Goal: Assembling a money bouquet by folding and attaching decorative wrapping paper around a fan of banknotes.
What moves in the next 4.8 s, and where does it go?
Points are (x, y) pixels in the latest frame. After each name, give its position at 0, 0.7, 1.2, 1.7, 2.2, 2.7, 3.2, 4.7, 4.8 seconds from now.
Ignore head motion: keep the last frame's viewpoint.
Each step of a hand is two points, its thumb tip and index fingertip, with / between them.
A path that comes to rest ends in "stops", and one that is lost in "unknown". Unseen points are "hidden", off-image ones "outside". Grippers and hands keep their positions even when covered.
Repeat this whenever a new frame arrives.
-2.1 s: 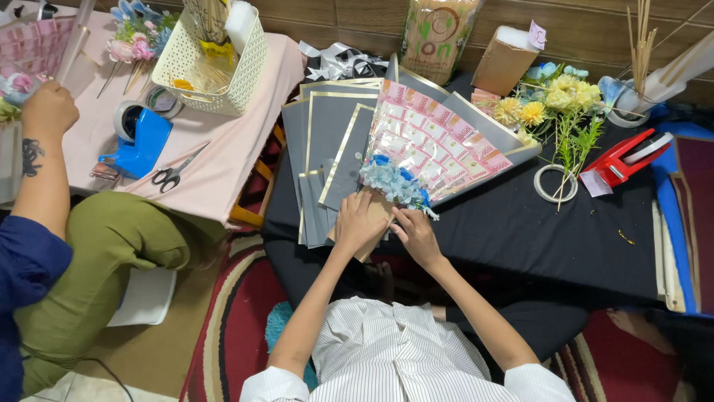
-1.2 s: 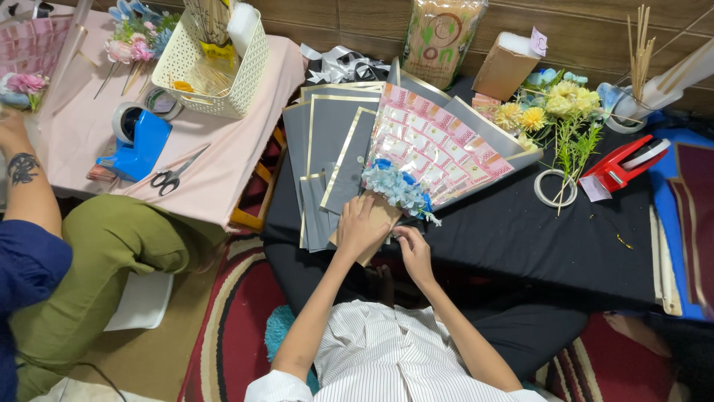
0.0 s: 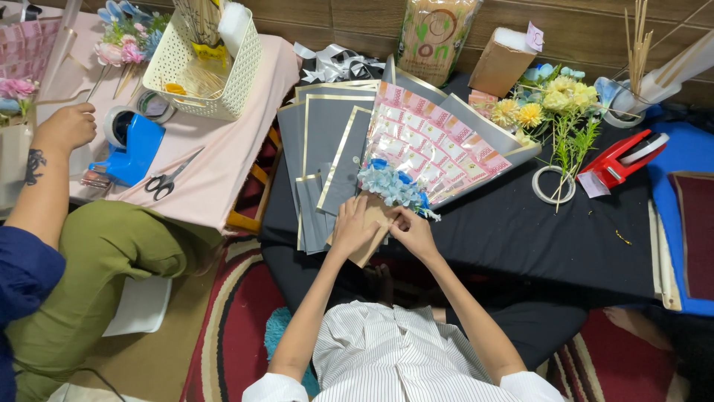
money bouquet with blue flowers: (419, 157) (417, 156) (414, 156) (418, 154) (436, 135) (411, 133) (396, 161) stops
left hand: (380, 224)/(368, 199) (382, 220)/(367, 198) (376, 218)/(367, 198) (379, 221)/(368, 198) (398, 224)/(368, 190) (415, 237)/(388, 215) (431, 254)/(409, 231) (411, 229)/(416, 228) (410, 228)/(416, 228)
right hand: (389, 227)/(388, 213) (382, 220)/(386, 213) (381, 222)/(387, 213) (384, 233)/(396, 227) (394, 227)/(408, 219) (425, 226)/(442, 204) (446, 227)/(446, 211) (427, 233)/(439, 217) (415, 243)/(437, 217)

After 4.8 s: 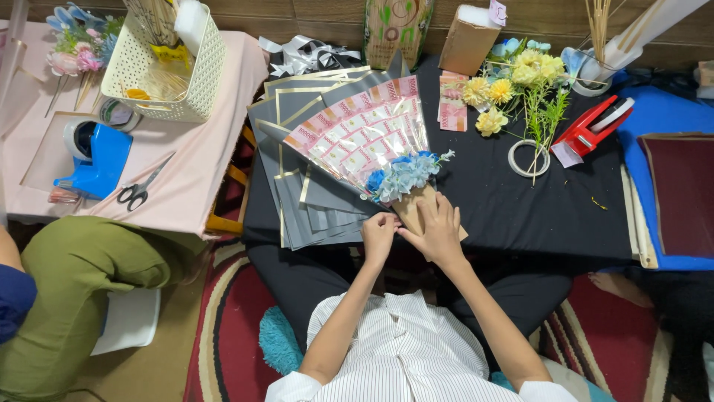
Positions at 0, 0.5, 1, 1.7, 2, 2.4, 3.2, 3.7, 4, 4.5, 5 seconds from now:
money bouquet with blue flowers: (376, 152) (376, 151) (383, 147) (386, 145) (386, 145) stops
left hand: (393, 216)/(399, 215) (398, 223)/(399, 215) (411, 221)/(412, 211) (424, 200)/(435, 194) (418, 205)/(429, 197) stops
right hand: (398, 231)/(418, 203) (405, 228)/(420, 203) (423, 223)/(436, 195) (424, 223)/(436, 196) (425, 223)/(436, 195) (425, 223)/(436, 193) (602, 131)/(597, 130) (601, 118)/(594, 123) (591, 123)/(587, 129) (575, 132)/(573, 136) (578, 149)/(577, 153)

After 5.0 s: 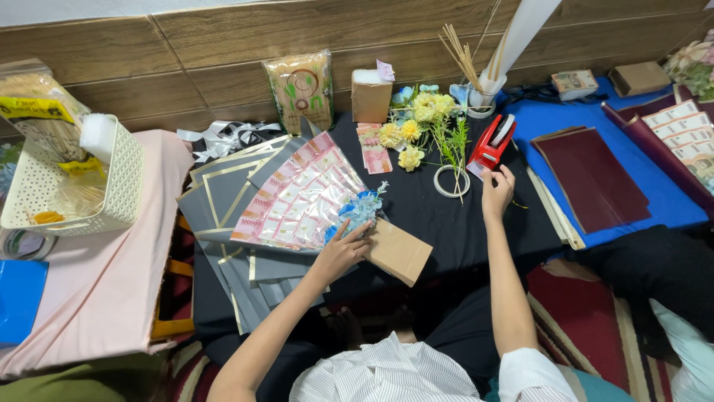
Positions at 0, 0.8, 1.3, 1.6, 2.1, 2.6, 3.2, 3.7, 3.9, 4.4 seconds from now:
right hand: (485, 171)/(486, 175) (375, 263)/(348, 234) (371, 265)/(340, 245) (370, 261)/(340, 242) (365, 264)/(342, 248) (363, 261)/(341, 244) (369, 264)/(339, 234) (362, 264)/(341, 226) (363, 265)/(342, 228) (378, 243)/(352, 210)

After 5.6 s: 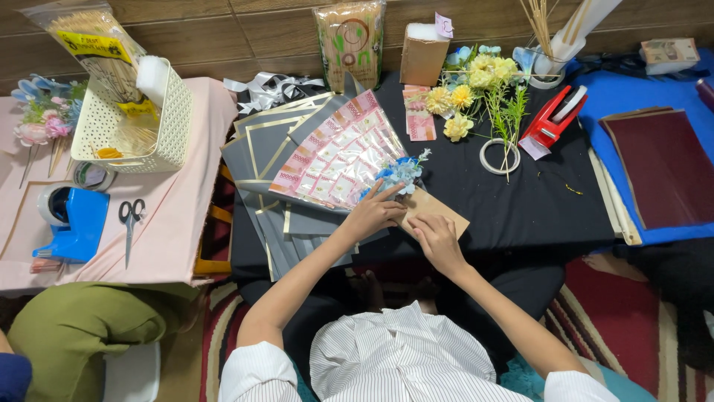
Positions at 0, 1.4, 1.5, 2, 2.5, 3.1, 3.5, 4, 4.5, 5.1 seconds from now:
right hand: (413, 231)/(408, 222) (546, 114)/(551, 120) (545, 117)/(552, 121) (540, 127)/(542, 132) (526, 158)/(532, 154) (413, 224)/(391, 206) (402, 221)/(380, 201) (399, 223)/(376, 201) (398, 228)/(378, 200) (395, 227)/(378, 187)

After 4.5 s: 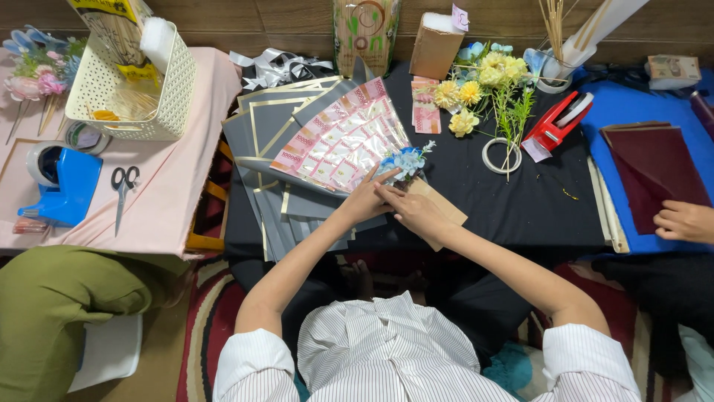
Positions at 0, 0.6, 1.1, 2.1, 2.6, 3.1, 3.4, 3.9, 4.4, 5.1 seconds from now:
money bouquet with blue flowers: (361, 153) (360, 153) (360, 155) (361, 155) (363, 153) (366, 154) (369, 159) (378, 137) (402, 122) (422, 111)
left hand: (395, 211)/(401, 198) (395, 211)/(396, 201) (392, 213)/(404, 200) (390, 212)/(403, 201) (397, 215)/(401, 211) (410, 222)/(384, 213) (406, 225)/(370, 218) (409, 232)/(367, 197) (388, 216)/(380, 191) (331, 97)/(357, 91)
right hand: (397, 216)/(379, 186) (393, 215)/(380, 173) (403, 216)/(414, 163) (403, 215)/(409, 159) (410, 203)/(425, 152) (427, 204)/(433, 193) (426, 216)/(434, 203) (420, 234)/(430, 208) (410, 222)/(419, 187) (427, 212)/(434, 178)

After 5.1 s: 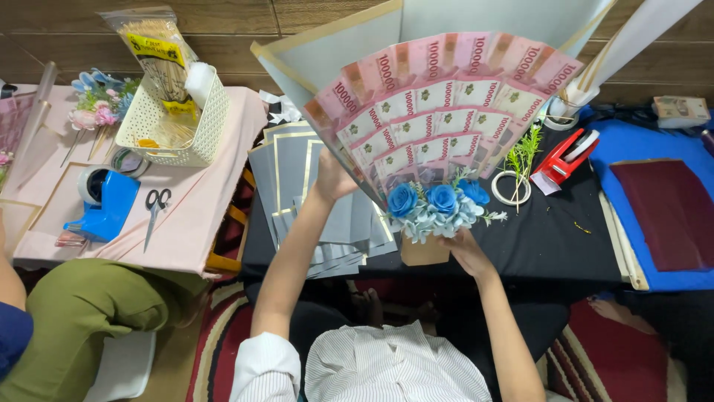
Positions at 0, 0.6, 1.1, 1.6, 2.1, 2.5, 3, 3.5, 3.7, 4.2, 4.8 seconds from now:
money bouquet with blue flowers: (431, 145) (431, 141) (426, 131) (430, 128) (431, 110) (428, 79) (398, 47) (401, 45) (402, 44) stops
left hand: (344, 131)/(367, 126) outside (418, 19)/(422, 11) (423, 10)/(426, 6) unknown
right hand: (435, 240)/(442, 208) (438, 231)/(442, 214) (437, 223)/(441, 197) (435, 219)/(440, 196) (432, 206)/(438, 184) (419, 179)/(432, 153) (399, 141)/(413, 119) (403, 134)/(409, 114) (403, 132)/(409, 113) (404, 125)/(411, 108) (409, 135)/(422, 124)

